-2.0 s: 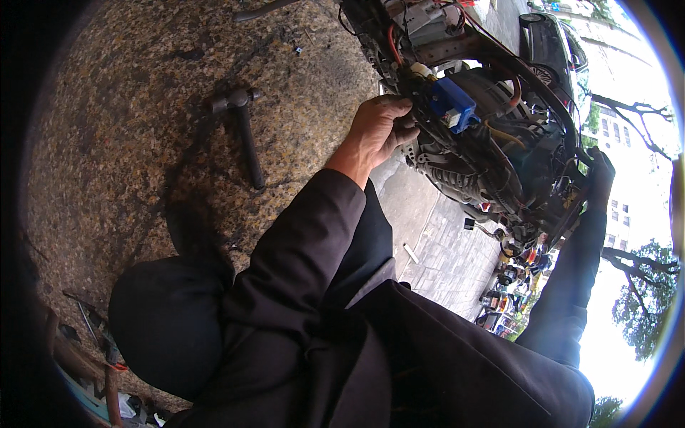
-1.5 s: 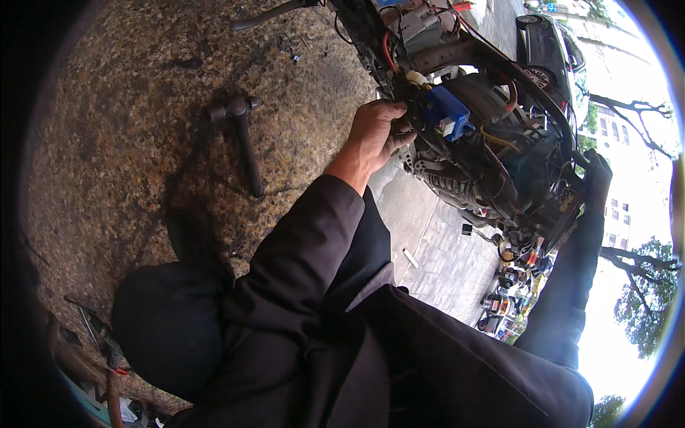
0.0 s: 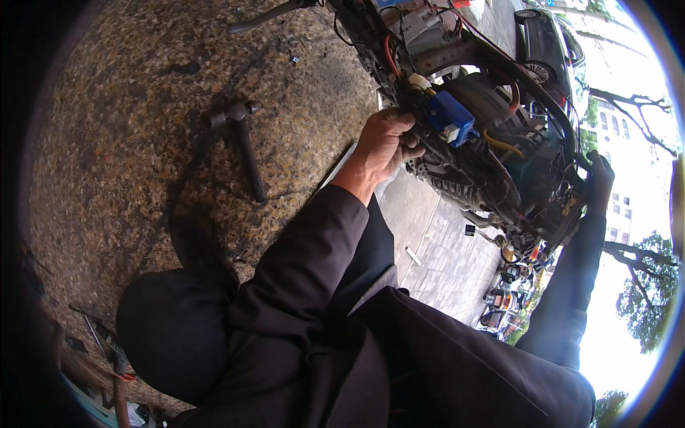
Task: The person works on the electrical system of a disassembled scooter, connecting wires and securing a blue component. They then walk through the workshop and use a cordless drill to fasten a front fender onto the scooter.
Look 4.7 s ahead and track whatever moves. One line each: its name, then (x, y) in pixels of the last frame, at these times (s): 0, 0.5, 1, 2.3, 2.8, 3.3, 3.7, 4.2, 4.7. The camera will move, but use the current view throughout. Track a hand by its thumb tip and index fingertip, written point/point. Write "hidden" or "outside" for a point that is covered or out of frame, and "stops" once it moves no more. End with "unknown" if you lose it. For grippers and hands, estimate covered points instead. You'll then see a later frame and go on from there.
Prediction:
small metal bolt: hidden hidden hidden hidden hidden hidden (487, 256) (494, 234) (490, 235)
left hand: (413, 120)/(414, 120) (397, 105)/(398, 87) (395, 101)/(394, 78) (386, 103)/(394, 102) (385, 110)/(389, 108) (514, 188)/(529, 165) (502, 222)/(518, 197) (496, 210)/(514, 187) (485, 198)/(511, 182)
right hand: (596, 153)/(588, 154) (591, 155)/(591, 155) (582, 167)/(589, 157) (586, 159)/(590, 150) (589, 146)/(583, 151) (620, 226)/(618, 217) (488, 259)/(482, 254) (493, 239)/(489, 233) (491, 238)/(492, 230)

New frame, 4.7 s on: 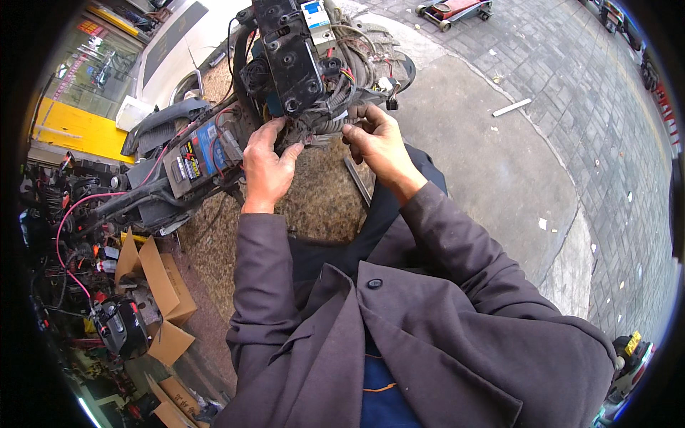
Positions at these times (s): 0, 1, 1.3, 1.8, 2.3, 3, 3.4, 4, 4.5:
white wiring connector with wires: (384, 85) (391, 81) (406, 72) (379, 88) hidden hidden hidden hidden hidden
small metal bolt: (347, 124) hidden hidden (386, 116) hidden hidden hidden hidden hidden
left hand: (297, 147)/(282, 122) (296, 146)/(278, 124) (298, 146)/(278, 124) (312, 140)/(291, 118) stops
right hand: (344, 129)/(346, 118) (393, 88)/(384, 88) (405, 83)/(403, 79) (385, 113)/(383, 123) (247, 76)/(257, 77) (266, 75)/(269, 76) (255, 92)/(255, 84) (260, 112)/(263, 109) (259, 116)/(264, 111)

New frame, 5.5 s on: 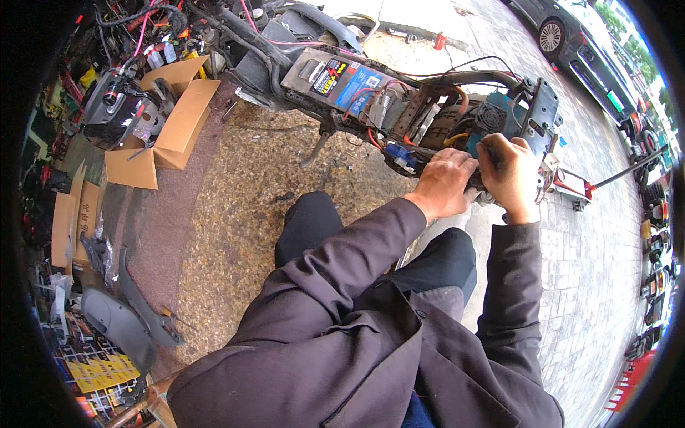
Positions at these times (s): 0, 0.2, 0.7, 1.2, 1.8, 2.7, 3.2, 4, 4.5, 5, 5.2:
left hand: (472, 189)/(474, 163) (471, 188)/(473, 163) (470, 191)/(473, 163) (473, 191)/(475, 165) (470, 192)/(474, 164) (470, 192)/(475, 165) (470, 191)/(474, 165) (470, 193)/(477, 166) (473, 193)/(479, 167) (465, 199)/(473, 167) (427, 208)/(422, 177)

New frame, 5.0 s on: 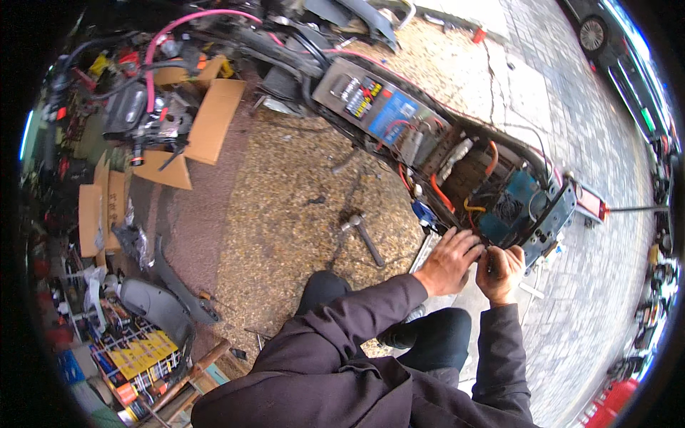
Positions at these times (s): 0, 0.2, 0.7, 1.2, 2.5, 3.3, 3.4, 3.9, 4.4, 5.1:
left hand: (466, 270)/(480, 246) (432, 288)/(434, 261) (246, 342)/(233, 315) (232, 406)/(220, 392) (118, 329)/(120, 326) (68, 246)/(67, 243) (66, 242)/(66, 238) (67, 191)/(68, 182) (64, 190)/(66, 180) (69, 218)/(70, 210)
right hand: (488, 251)/(490, 253) (480, 254)/(483, 255) (413, 327)/(420, 312) (415, 269)/(425, 260) (165, 225)/(171, 218) unknown

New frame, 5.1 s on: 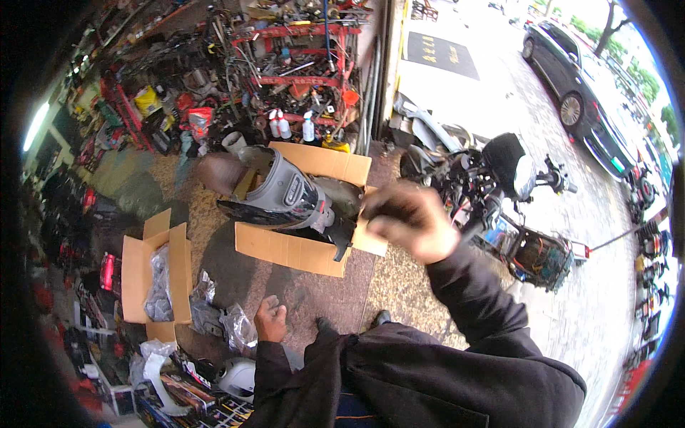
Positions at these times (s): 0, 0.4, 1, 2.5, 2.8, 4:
small metal bolt: hidden hidden hidden hidden (452, 404) (482, 316)
left hand: (282, 307)/(274, 297) (270, 292)/(266, 281) (318, 293)/(317, 281) (455, 348)/(459, 337) (468, 358)/(472, 349) (418, 307)/(413, 295)
right hand: (378, 233)/(373, 213) (336, 306)/(339, 296) (385, 305)/(388, 294) (457, 399)/(460, 398) (457, 408)/(460, 407) (481, 319)/(484, 314)

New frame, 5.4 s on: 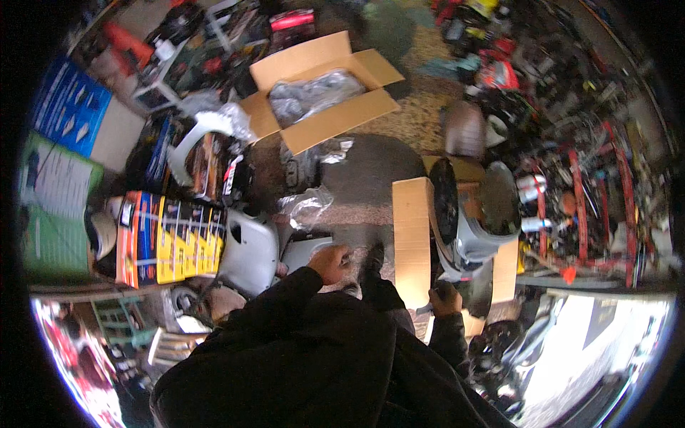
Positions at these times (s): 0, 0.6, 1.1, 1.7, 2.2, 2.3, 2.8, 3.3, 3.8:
small metal bolt: hidden (413, 178) (379, 169) (341, 151) (311, 140) (308, 144) hidden hidden hidden
left hand: (352, 266)/(349, 253) (66, 128)/(61, 98) (74, 124)/(72, 114) (39, 182)/(33, 178) (58, 306)/(49, 300) (96, 291)/(86, 289) (257, 119)/(251, 110) (379, 23)/(376, 20) (439, 12)/(439, 11)
right hand: (430, 292)/(436, 286) (405, 183)/(407, 174) (370, 175)/(373, 167) (336, 158)/(336, 152) (309, 149)/(307, 143) (307, 153)/(305, 146) (361, 134)/(363, 129) (444, 98)/(448, 100) (477, 101)/(481, 106)

